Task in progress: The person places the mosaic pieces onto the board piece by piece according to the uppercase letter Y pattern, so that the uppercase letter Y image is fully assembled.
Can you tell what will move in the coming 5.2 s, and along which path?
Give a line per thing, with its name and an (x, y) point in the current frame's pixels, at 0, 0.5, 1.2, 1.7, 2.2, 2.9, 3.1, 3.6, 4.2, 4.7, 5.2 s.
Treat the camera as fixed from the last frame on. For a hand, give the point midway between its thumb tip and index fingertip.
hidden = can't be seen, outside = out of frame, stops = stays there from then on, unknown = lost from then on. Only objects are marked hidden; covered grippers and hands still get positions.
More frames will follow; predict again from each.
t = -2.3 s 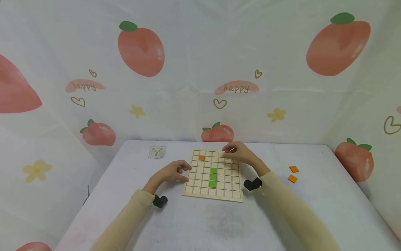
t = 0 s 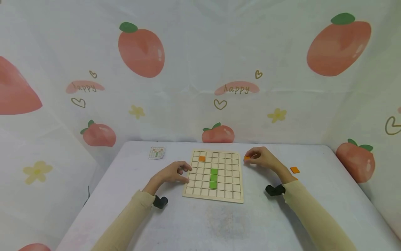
orange square mosaic tile: (247, 158) (246, 157) (236, 157) (228, 157) (220, 160) (209, 163) stops
right hand: (245, 161) (243, 159) (233, 159) (226, 160) (217, 162) (206, 165) stops

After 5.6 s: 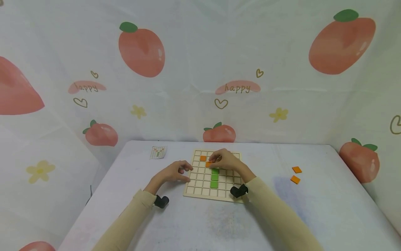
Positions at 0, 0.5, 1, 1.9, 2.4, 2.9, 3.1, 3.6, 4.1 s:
orange square mosaic tile: (295, 179) (295, 179) (295, 179) (295, 179) (295, 179) (295, 179) (295, 179) (294, 179) (283, 174)
right hand: (208, 165) (221, 161) (244, 163) (277, 169) (290, 173) (294, 181) (294, 182) (292, 182) (281, 176)

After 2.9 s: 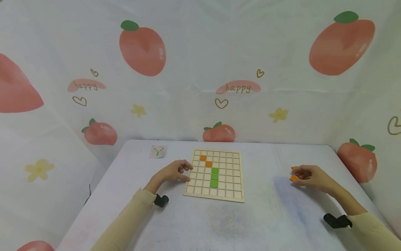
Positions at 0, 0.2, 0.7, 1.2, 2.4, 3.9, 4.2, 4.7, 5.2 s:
orange square mosaic tile: (294, 178) (294, 178) (293, 179) (283, 174) (244, 167) (222, 164) stops
right hand: (294, 180) (293, 181) (291, 182) (281, 176) (241, 169) (219, 166) stops

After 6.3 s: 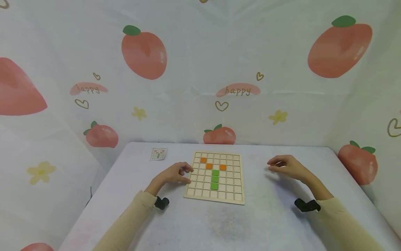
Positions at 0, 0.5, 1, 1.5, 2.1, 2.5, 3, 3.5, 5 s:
orange square mosaic tile: (296, 172) (296, 172) (296, 172) (296, 172) (296, 170) (295, 167) (286, 163) (273, 162) (238, 160)
right hand: (268, 167) (285, 168) (293, 170) (296, 173) (296, 173) (294, 170) (285, 165) (271, 166) (236, 163)

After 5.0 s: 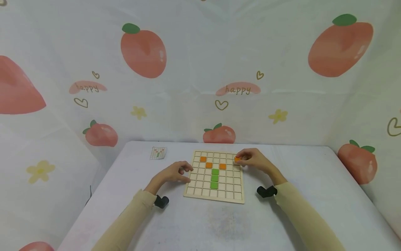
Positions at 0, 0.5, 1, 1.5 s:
orange square mosaic tile: (238, 160) (231, 159) stops
right hand: (236, 162) (229, 162) stops

